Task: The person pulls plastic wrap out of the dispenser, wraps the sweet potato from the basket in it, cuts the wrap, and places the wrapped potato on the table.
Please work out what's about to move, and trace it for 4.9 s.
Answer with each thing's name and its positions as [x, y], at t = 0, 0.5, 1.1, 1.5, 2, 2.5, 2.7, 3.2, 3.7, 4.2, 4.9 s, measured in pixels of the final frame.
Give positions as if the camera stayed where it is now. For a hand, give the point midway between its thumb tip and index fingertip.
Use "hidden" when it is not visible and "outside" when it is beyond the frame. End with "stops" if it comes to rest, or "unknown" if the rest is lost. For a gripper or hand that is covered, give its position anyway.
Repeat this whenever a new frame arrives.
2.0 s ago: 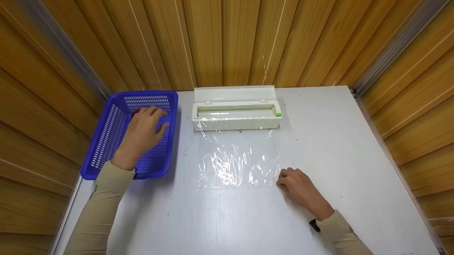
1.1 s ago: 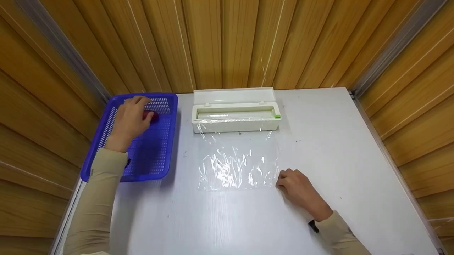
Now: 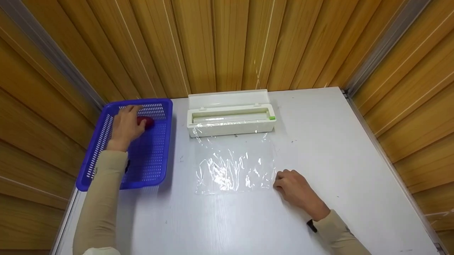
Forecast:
left hand: [147, 116] [149, 119] [150, 122] [149, 124] [148, 124] [147, 124] stops

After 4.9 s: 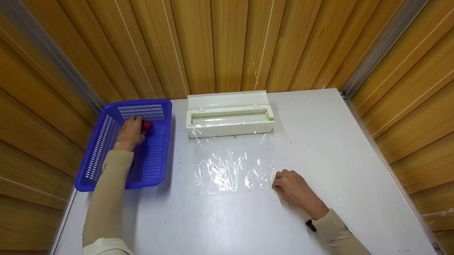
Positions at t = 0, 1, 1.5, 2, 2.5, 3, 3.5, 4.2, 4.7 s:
red sweet potato: [141, 126] [142, 123] [141, 123] [141, 121] [142, 121] [142, 120] [145, 120] [150, 122] [156, 123]
left hand: [146, 129] [146, 127] [146, 126] [147, 124] [148, 123] [149, 122] [151, 123] [157, 124] [163, 124]

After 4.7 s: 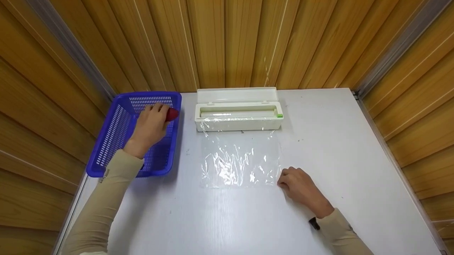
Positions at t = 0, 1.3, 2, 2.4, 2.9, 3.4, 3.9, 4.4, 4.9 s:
red sweet potato: [165, 115] [176, 117] [182, 118] [186, 119] [190, 120] [192, 120] [197, 121] [201, 122] [206, 124]
left hand: [172, 116] [184, 119] [191, 120] [194, 121] [198, 120] [200, 121] [203, 122] [208, 122] [214, 124]

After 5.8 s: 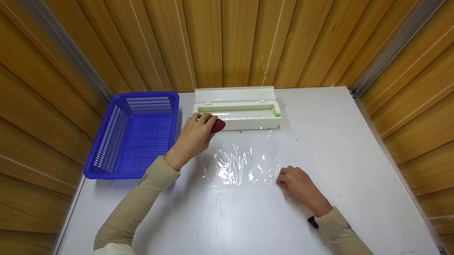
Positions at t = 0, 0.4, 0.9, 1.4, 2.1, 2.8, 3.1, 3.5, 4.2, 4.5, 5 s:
red sweet potato: [212, 125] [215, 127] [220, 130] [224, 133] [228, 136] [232, 140] [233, 142] [234, 145] [238, 151] stops
left hand: [219, 127] [222, 129] [227, 131] [231, 135] [235, 138] [239, 141] [240, 144] [242, 147] [246, 152] [248, 154] [248, 155]

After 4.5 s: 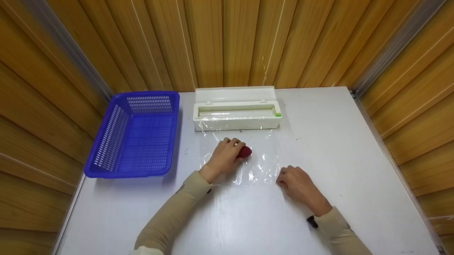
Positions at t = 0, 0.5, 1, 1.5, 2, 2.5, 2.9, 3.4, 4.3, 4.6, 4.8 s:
left hand: [248, 154] [249, 155] [249, 154] [247, 154] [237, 155] [229, 158] [224, 163] [217, 175] [208, 186] stops

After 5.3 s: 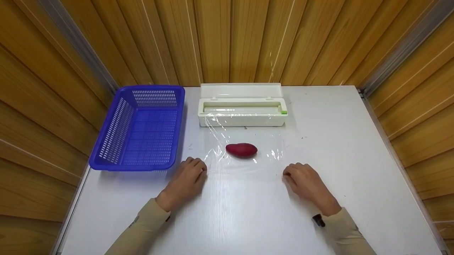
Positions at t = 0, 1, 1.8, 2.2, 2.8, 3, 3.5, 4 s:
clear plastic wrap sheet: [243, 152] [243, 146] [243, 142] stops
left hand: [209, 173] [208, 160] [208, 151] [209, 148] [210, 142] stops
right hand: [289, 179] [291, 166] [290, 153] [289, 147] [286, 141] [285, 140] [282, 139] [281, 144]

